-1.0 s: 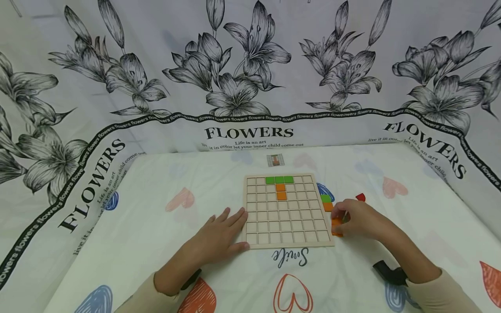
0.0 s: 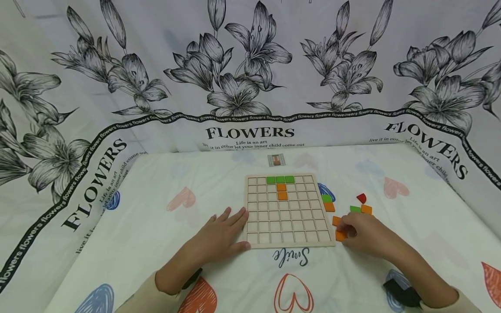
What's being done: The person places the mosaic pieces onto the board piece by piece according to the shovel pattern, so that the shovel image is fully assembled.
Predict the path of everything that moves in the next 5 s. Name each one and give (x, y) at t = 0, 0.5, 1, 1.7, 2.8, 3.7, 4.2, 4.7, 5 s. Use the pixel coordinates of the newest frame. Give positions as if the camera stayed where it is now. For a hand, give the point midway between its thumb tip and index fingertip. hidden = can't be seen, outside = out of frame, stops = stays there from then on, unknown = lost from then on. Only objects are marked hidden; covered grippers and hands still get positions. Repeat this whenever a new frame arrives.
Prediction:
orange square tile: (341, 236) (334, 227) (321, 220) (301, 211) (282, 206) stops
right hand: (335, 239) (330, 230) (316, 222) (295, 214) (279, 208) (303, 213) (331, 209) stops

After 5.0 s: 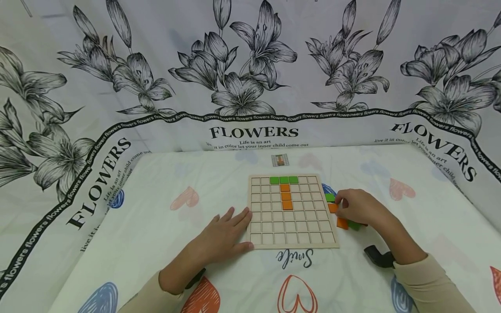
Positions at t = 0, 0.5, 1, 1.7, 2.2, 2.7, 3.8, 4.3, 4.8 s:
orange square tile: (333, 208) (334, 210) (335, 210) (321, 212) (313, 211) (293, 212) (278, 216) stops
right hand: (332, 211) (331, 209) (332, 208) (318, 209) (311, 209) (291, 210) (274, 217) (285, 217) (321, 217)

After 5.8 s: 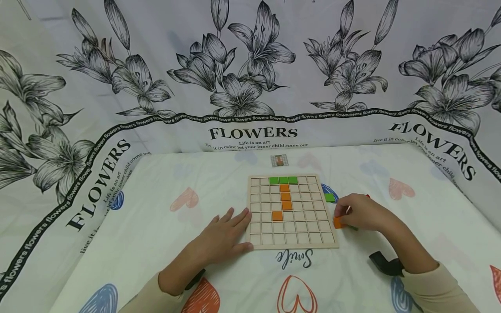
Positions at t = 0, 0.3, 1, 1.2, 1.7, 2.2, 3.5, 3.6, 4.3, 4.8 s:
orange square tile: (338, 223) (338, 223) (339, 228) (340, 228) (336, 222) (320, 218) (288, 215) stops
right hand: (335, 223) (334, 222) (334, 232) (334, 228) (331, 221) (316, 216) (285, 214) (284, 215) (285, 216) (331, 209)

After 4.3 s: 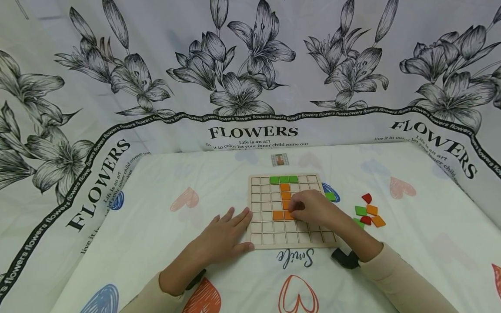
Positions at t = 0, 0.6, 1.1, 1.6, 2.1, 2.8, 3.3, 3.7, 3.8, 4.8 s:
orange square tile: (372, 210) (371, 210) (371, 210) (371, 209) (369, 209) (356, 208) (333, 210) (317, 214) (313, 214) (300, 214)
right hand: (285, 215) (332, 208) (363, 216) (368, 212) (365, 211) (353, 207) (330, 208) (314, 211) (311, 212) (301, 213)

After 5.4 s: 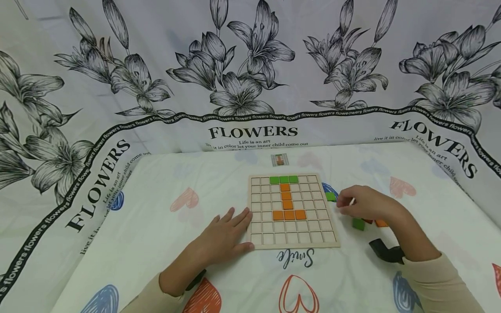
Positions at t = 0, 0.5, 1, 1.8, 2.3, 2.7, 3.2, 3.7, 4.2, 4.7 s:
orange square tile: (381, 223) (376, 222) (371, 222) (365, 218) (345, 216) (328, 217) (305, 224) (298, 223) (292, 223) (291, 225)
right hand: (335, 213) (372, 221) (362, 219) (361, 216) (342, 214) (324, 215) (302, 222) (295, 221) (290, 222) (288, 224)

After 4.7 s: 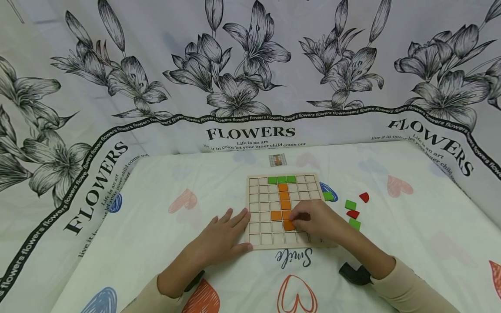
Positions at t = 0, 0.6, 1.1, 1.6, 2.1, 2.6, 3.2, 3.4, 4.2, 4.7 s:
green square tile: (328, 196) (328, 196) (328, 196) (328, 196) (329, 197) (330, 201) (332, 204) (332, 205) (309, 219) (294, 225)
right hand: (286, 224) (286, 226) (284, 228) (289, 225) (319, 201) (326, 202) (328, 203) (329, 204) (306, 216) (290, 223)

